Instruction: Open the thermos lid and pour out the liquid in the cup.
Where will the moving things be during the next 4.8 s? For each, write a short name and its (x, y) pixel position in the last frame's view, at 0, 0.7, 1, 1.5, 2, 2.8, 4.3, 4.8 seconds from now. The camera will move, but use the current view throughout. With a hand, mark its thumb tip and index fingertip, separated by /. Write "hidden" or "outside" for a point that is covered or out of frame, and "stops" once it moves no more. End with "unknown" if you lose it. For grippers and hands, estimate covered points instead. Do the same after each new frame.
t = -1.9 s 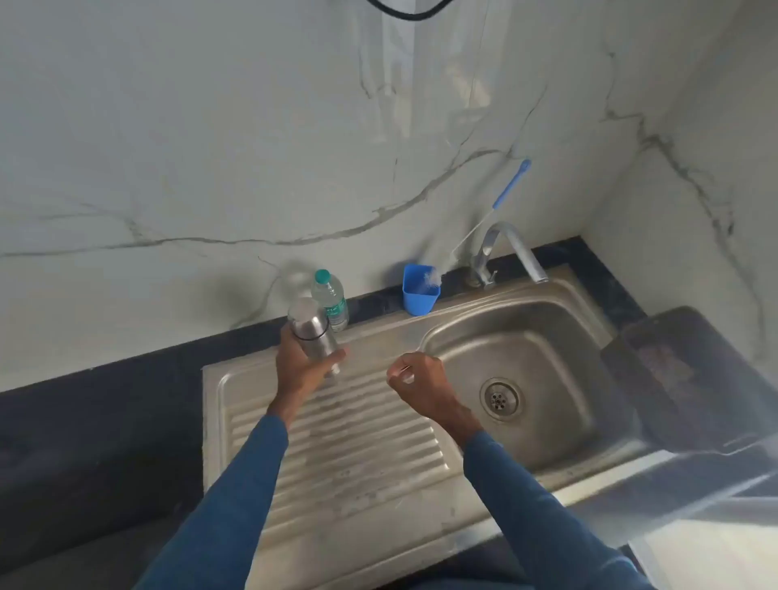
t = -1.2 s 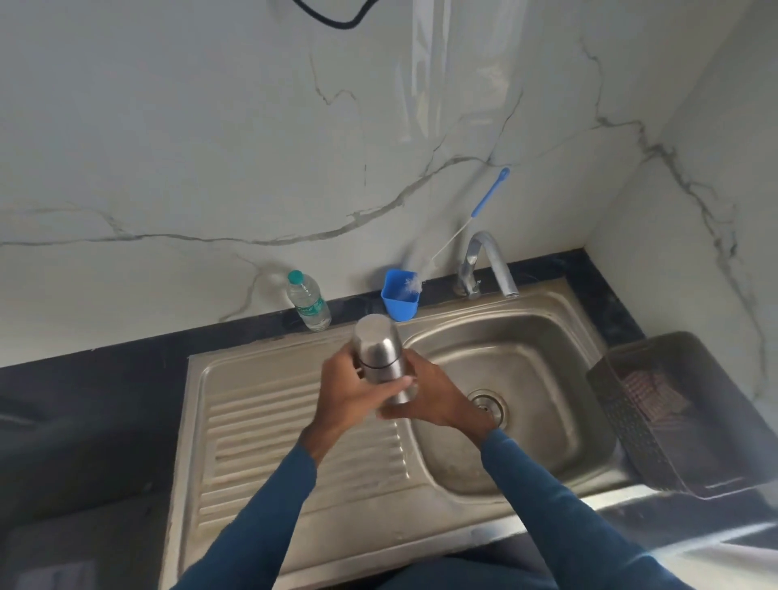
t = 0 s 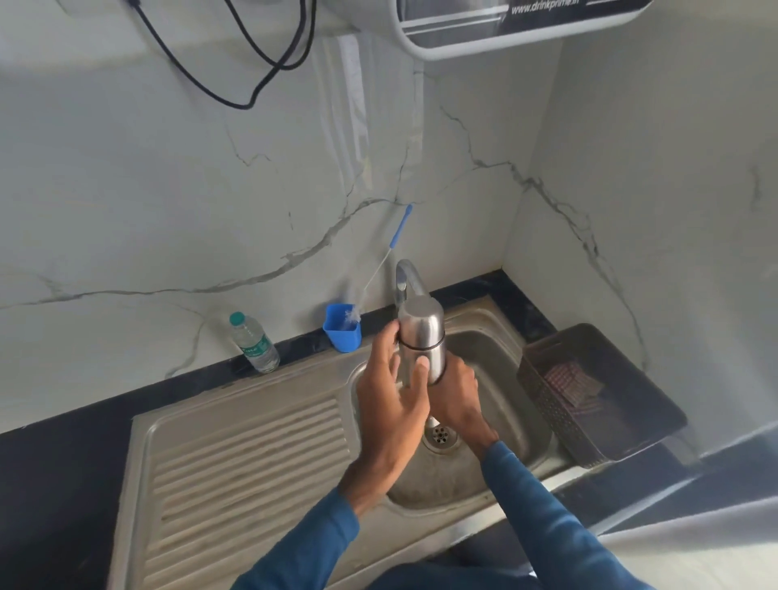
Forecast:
steel thermos body: (424, 372) (425, 391) (418, 392) (413, 389) (432, 388) (415, 393) (368, 430) (379, 428)
steel thermos cup lid: (421, 321) (424, 325) (401, 339) (376, 312) (347, 365) (332, 372) (260, 464) (256, 467)
black thermos stopper: hidden hidden hidden (412, 343) (428, 336) (408, 344) (359, 386) (373, 382)
left hand: (426, 360)/(403, 323) (422, 364)/(403, 324) (438, 365)/(400, 317) (404, 326)/(383, 303) (374, 372)/(358, 363) (353, 377)/(328, 361) (264, 484)/(256, 454) (323, 394)/(311, 366)
right hand: (411, 373)/(424, 375) (403, 402)/(421, 385) (395, 411)/(413, 382) (394, 415)/(414, 386) (411, 407)/(434, 385) (394, 419)/(416, 395) (355, 457)/(367, 427) (363, 455)/(379, 425)

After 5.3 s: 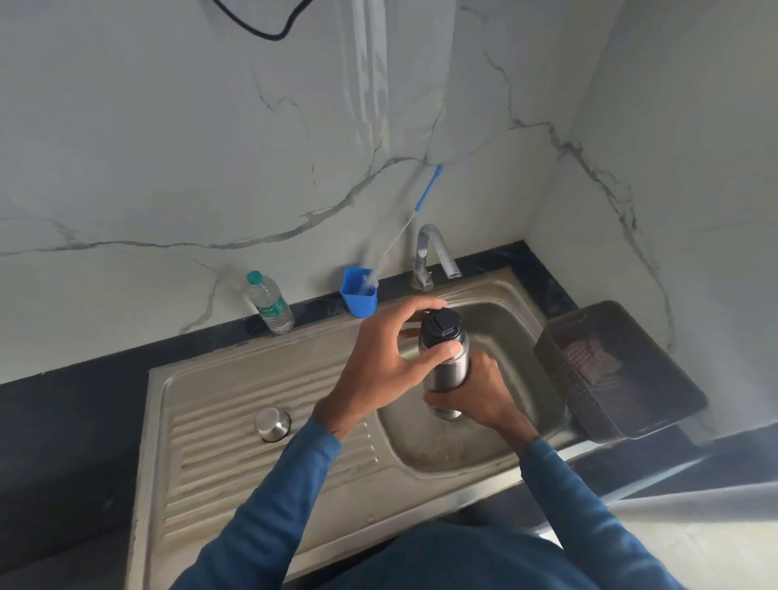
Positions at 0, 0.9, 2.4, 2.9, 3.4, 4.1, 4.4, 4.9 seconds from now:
steel thermos body: (446, 377) (461, 389) (472, 369) (464, 366) (477, 364) (473, 365) (465, 362) (451, 369)
black thermos stopper: (441, 326) (482, 340) (473, 312) (470, 308) (487, 302) (477, 301) (444, 247) (376, 362)
left hand: (453, 345)/(442, 306) (489, 331)/(471, 327) (495, 321)/(476, 293) (499, 309)/(443, 300) (489, 322)/(473, 287) (481, 321)/(458, 290) (454, 268)/(419, 237) (392, 376)/(368, 351)
right hand: (428, 400)/(444, 374) (445, 412)/(451, 377) (441, 389)/(466, 365) (440, 387)/(465, 357) (450, 387)/(475, 365) (446, 388)/(478, 365) (447, 388)/(478, 366) (434, 396)/(462, 373)

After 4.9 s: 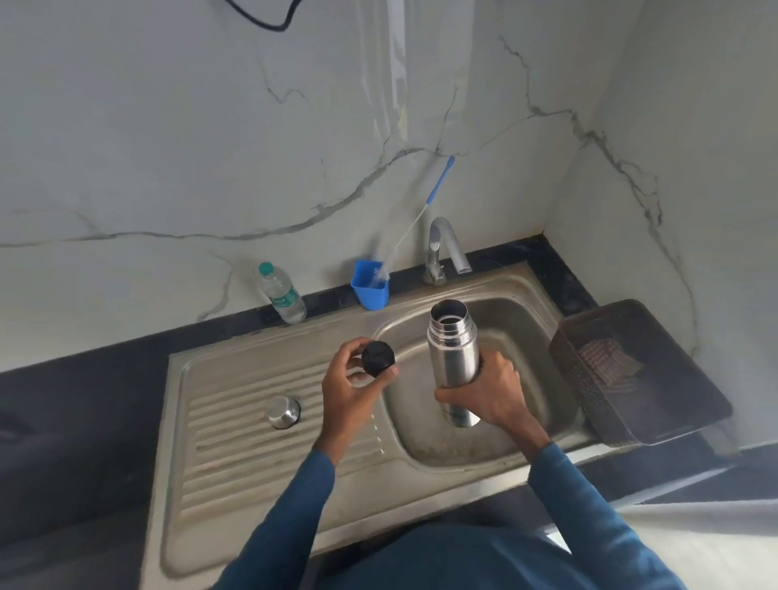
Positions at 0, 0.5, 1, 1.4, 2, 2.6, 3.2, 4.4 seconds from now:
steel thermos body: (456, 366) (408, 385) (396, 393) (409, 389) (516, 383) (546, 417) (545, 415) (544, 408)
black thermos stopper: (378, 358) (315, 396) (318, 404) stops
left hand: (396, 371)/(374, 346) (329, 413)/(321, 391) (321, 417)/(317, 392) (335, 418)/(320, 380) (445, 382)/(449, 378) (481, 402)/(484, 401) (490, 396)/(489, 396) (484, 395)/(487, 396)
right hand: (437, 393)/(466, 371) (388, 416)/(413, 391) (377, 422)/(403, 395) (390, 419)/(415, 389) (507, 408)/(534, 378) (528, 436)/(560, 407) (528, 434)/(559, 404) (529, 426)/(560, 394)

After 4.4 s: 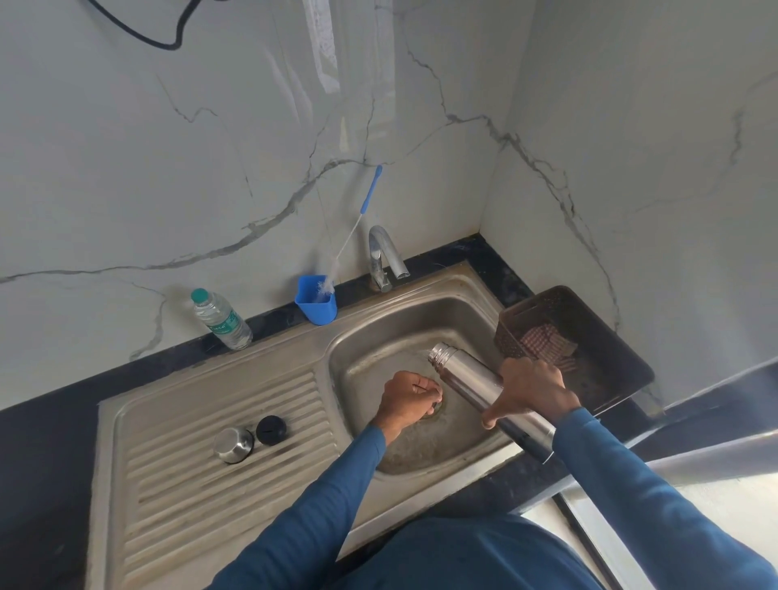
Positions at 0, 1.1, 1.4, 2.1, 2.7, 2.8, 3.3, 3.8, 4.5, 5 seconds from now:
steel thermos body: (491, 399) (483, 400) (482, 399) (478, 401) (476, 403) (476, 403) (471, 400) (443, 361) (418, 352) (381, 366)
left hand: (436, 395)/(439, 396) (433, 388)/(434, 391) (431, 388)/(433, 391) (427, 390)/(431, 394) (428, 393)/(431, 399) (429, 394)/(432, 399) (424, 390)/(429, 395) (417, 349)/(426, 335) (395, 353)/(397, 333) (338, 352)/(355, 356)
right hand: (479, 419)/(505, 384) (464, 416)/(496, 390) (456, 411)/(495, 392) (448, 404)/(482, 388) (444, 402)/(477, 393) (445, 401)/(476, 393) (438, 400)/(471, 389) (425, 381)/(449, 334) (401, 379)/(420, 336) (386, 338)/(371, 364)

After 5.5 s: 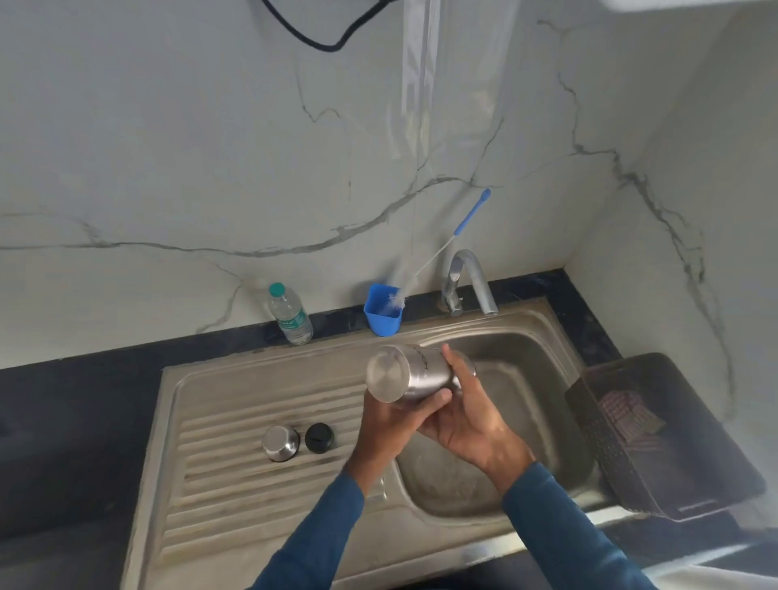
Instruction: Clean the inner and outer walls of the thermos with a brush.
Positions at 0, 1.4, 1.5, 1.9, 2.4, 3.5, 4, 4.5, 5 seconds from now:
steel thermos body: (417, 371) (328, 322) (328, 324) (331, 322) (355, 347) (375, 348) (418, 333) (425, 313) (418, 304)
bottle brush with blue handle: (441, 251) (436, 240) (440, 235) (505, 246) (605, 302) (622, 347) (562, 373) (556, 353) (534, 343)
left hand: (442, 396)/(426, 366) (336, 325)/(321, 316) (335, 326)/(319, 314) (342, 321)/(319, 311) (352, 341)/(341, 336) (368, 334)/(374, 341) (412, 320)/(408, 324) (417, 299)/(415, 304) (408, 289)/(407, 296)
right hand: (442, 350)/(405, 373) (426, 251)/(423, 256) (431, 244)/(425, 249) (497, 247)/(488, 248) (598, 296)/(582, 299) (616, 342)/(601, 338) (555, 362)/(543, 361) (601, 359)/(569, 363) (585, 357)/(541, 373)

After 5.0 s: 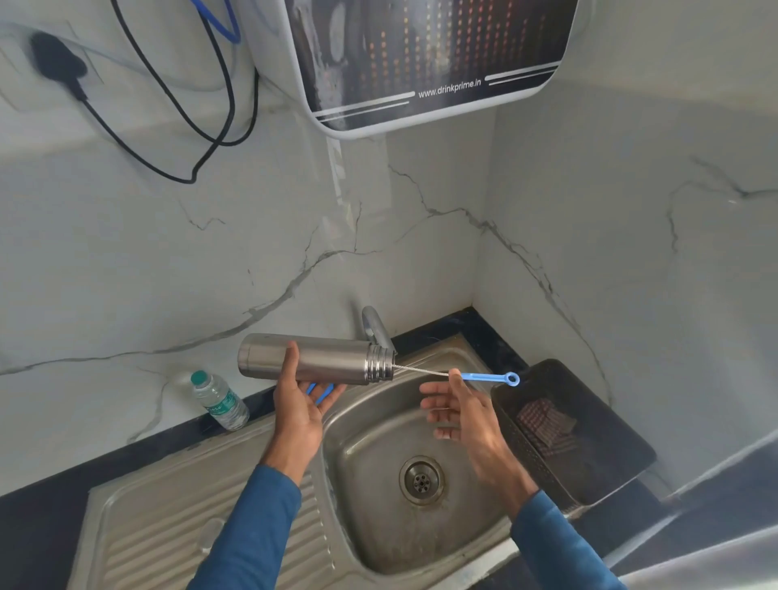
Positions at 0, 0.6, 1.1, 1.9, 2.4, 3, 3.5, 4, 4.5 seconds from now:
steel thermos body: (315, 359) (315, 340) (316, 331) (333, 333) (330, 331) (292, 328) (293, 331) (312, 339) (317, 329)
bottle brush with blue handle: (404, 367) (397, 385) (419, 404) (419, 397) (411, 387) (393, 387) (401, 367) (401, 366) (414, 371)
left hand: (298, 346)/(309, 355) (296, 322)/(304, 330) (300, 307)/(309, 312) (315, 310)/(324, 312) (315, 316)/(321, 316) (277, 306)/(288, 312) (280, 315)/(288, 321) (302, 321)/(306, 330) (305, 309)/(310, 321)
right hand: (452, 370)/(423, 393) (447, 395)/(468, 444) (457, 426)/(477, 457) (460, 417)/(489, 449) (443, 397)/(467, 425) (438, 405)/(471, 449) (455, 387)/(476, 430) (457, 368)/(479, 405) (494, 376)/(511, 411)

